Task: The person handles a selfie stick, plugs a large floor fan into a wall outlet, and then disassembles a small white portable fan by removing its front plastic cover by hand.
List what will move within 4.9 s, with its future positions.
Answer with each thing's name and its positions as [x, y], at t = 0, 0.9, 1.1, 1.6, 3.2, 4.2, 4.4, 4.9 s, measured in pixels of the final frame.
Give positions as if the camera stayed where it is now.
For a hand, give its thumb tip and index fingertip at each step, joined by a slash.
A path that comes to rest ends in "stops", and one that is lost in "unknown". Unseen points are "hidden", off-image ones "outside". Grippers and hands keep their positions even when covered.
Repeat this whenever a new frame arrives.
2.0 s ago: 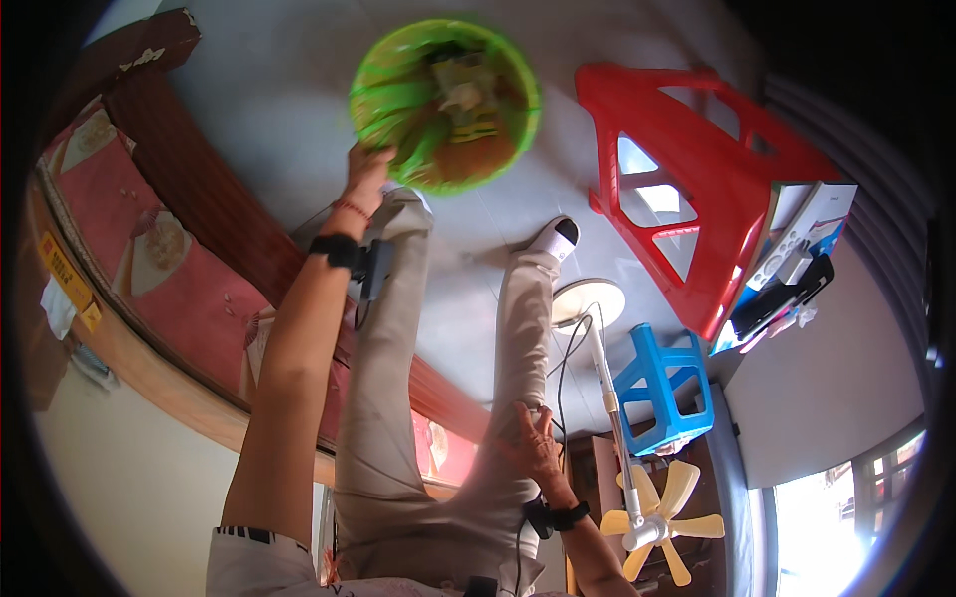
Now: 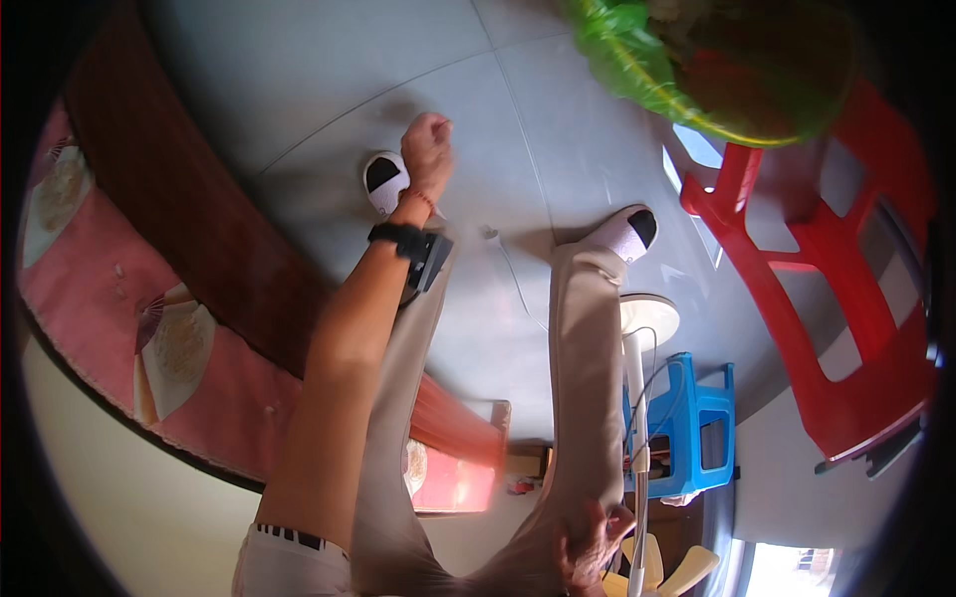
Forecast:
floor fan with yellow blades: [639, 470] [639, 470] [639, 470] [639, 470] [639, 470] [639, 542] [644, 557] [651, 577]
white fan power cord with plug: [491, 234] [491, 234] [491, 234] [491, 234] [422, 233] hidden hidden outside
left hand: [445, 121]/[443, 120] outside [688, 41]/outside [490, 242]/[483, 245] [440, 272]/[445, 266] unknown
right hand: [558, 529]/[592, 502] [568, 508]/[592, 483] [567, 508]/[589, 483] [562, 520]/[588, 493] [501, 514]/[498, 502] [623, 556]/[639, 537] [604, 571]/[616, 554] [644, 591]/[646, 587]

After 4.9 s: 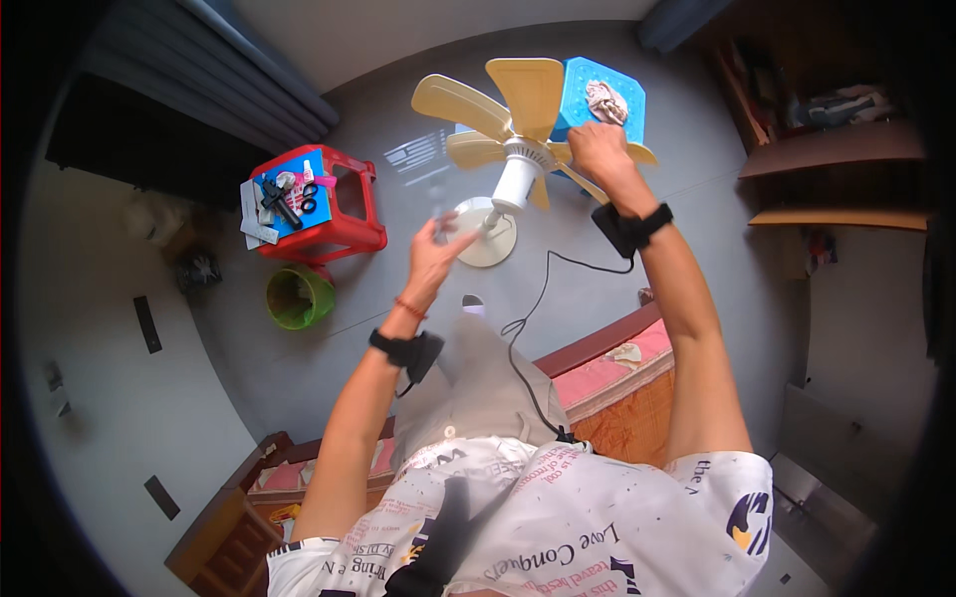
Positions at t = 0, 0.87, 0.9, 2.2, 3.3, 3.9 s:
floor fan with yellow blades: [515, 179] [519, 173] [518, 174] [504, 195] [70, 364] [125, 295]
white fan power cord with plug: [444, 224] hidden hidden [319, 532] outside outside
left hand: [473, 235]/[455, 218] [526, 203]/[498, 175] [525, 202]/[497, 174] [323, 543]/[317, 538] outside outside
right hand: [578, 147]/[580, 146] [556, 145]/[556, 146] [556, 145]/[556, 146] [486, 219]/[481, 196] [51, 377]/[45, 361] [123, 308]/[120, 294]

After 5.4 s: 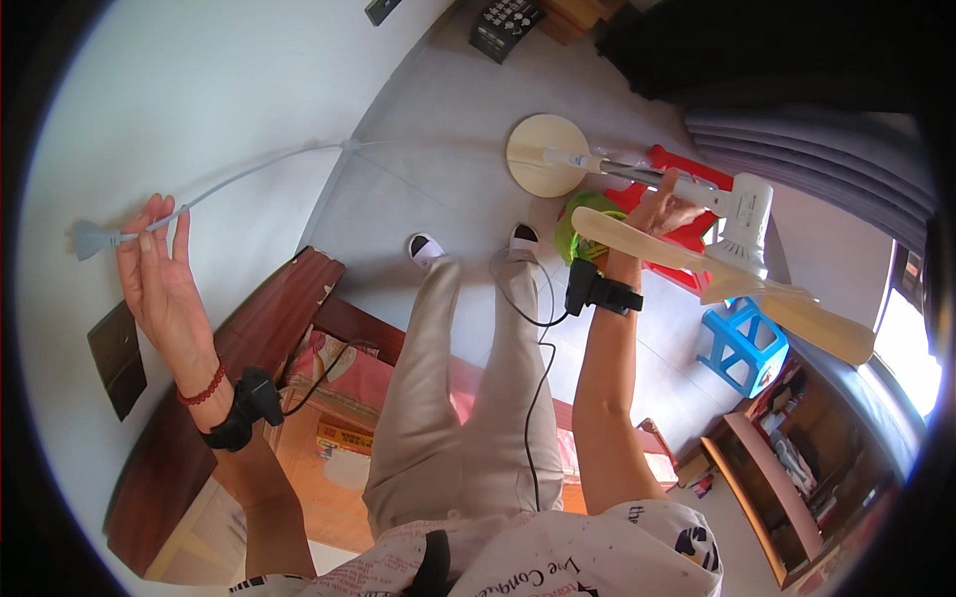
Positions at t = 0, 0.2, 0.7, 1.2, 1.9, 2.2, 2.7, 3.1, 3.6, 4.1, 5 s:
floor fan with yellow blades: [702, 194] [711, 305] stops
white fan power cord with plug: [96, 239] [92, 195] [362, 51] [445, 41] outside outside outside outside [446, 38] [465, 88] outside
left hand: [141, 240]/[148, 214] [147, 184]/[153, 162] [371, 89]/[378, 87] [366, 193]/[359, 169] [368, 304]/[342, 259] stops
right hand: [673, 176]/[701, 191] [607, 185]/[641, 193] [415, 101]/[425, 82] [442, 59]/[443, 56] outside outside outside [436, 12]/outside [472, 80]/[490, 58] [461, 169]/[463, 167] [501, 157]/[494, 152]

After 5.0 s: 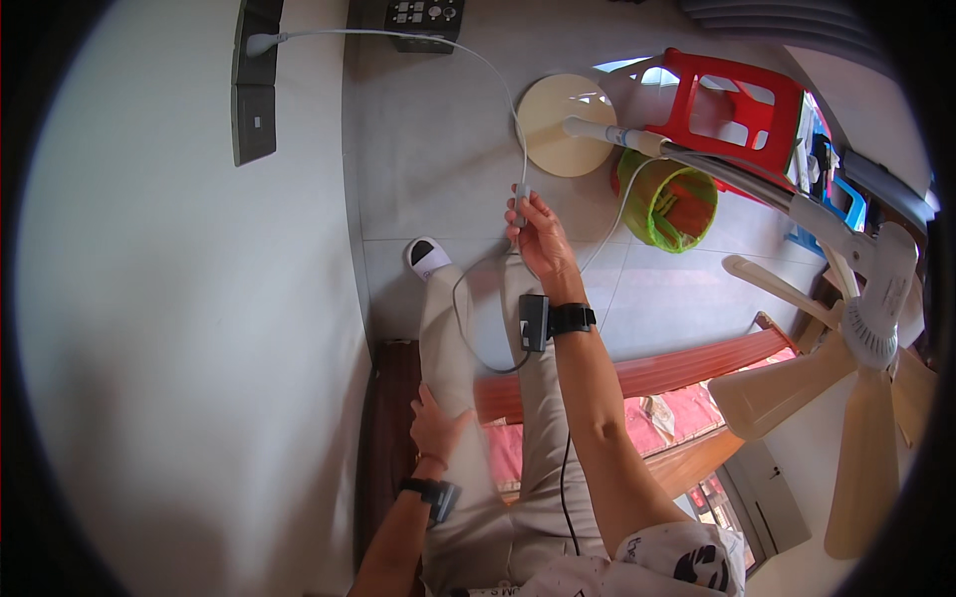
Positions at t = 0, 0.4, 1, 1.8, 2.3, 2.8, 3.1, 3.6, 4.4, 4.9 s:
left hand: [470, 412]/[423, 383] [469, 408]/[425, 382] [469, 406]/[424, 377] [433, 371]/[386, 335] [504, 426]/[468, 413] [563, 454]/[531, 433] [552, 458]/[517, 430] [507, 486]/[481, 454] [385, 519]/[377, 472] [376, 512]/[367, 473]
right hand: [528, 194]/[515, 187] [540, 186]/[512, 178] [496, 156]/[506, 137] [554, 380]/[546, 363] [690, 404]/[688, 390] [671, 412]/[668, 397] [688, 412]/[687, 396] [661, 546]/[653, 534] unknown

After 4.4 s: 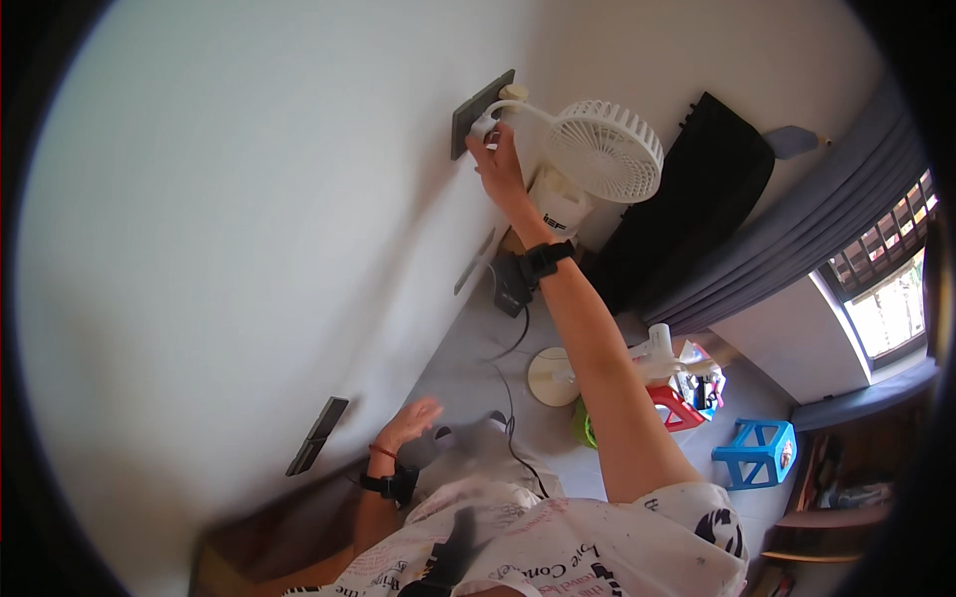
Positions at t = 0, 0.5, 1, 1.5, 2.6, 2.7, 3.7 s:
small white portable fan: [597, 149] [598, 143] [602, 151] [666, 220] [658, 464] [660, 478] [758, 514]
left hand: [438, 409]/[435, 407] [437, 403]/[433, 401] [426, 416]/[424, 415] [441, 410]/[442, 414] [644, 492]/[650, 458] [653, 499]/[661, 469] [769, 539]/[753, 551]
right hand: [467, 142]/[487, 130] [458, 129]/[480, 125] [460, 132]/[481, 131] [519, 167]/[538, 165] [601, 481]/[611, 465] [606, 488]/[617, 472] [720, 565]/[714, 574]

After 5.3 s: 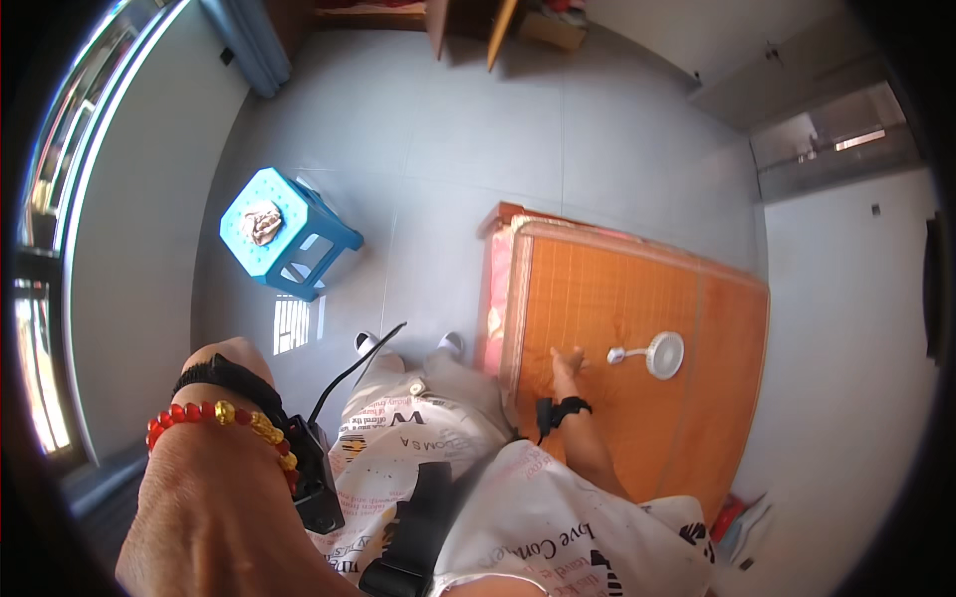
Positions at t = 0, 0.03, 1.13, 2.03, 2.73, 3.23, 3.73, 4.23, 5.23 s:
small white portable fan: [662, 355] [662, 355] [662, 355] [662, 355] [720, 261] [718, 136] [704, 80] [739, 65] [826, 158]
right hand: [554, 351]/[581, 350] [548, 348]/[576, 346] [516, 350]/[532, 347] [572, 369]/[579, 369] [629, 337]/[629, 342] [640, 197]/[634, 200] [677, 59]/[678, 68] [700, 86]/[712, 84] [798, 209]/[799, 214]

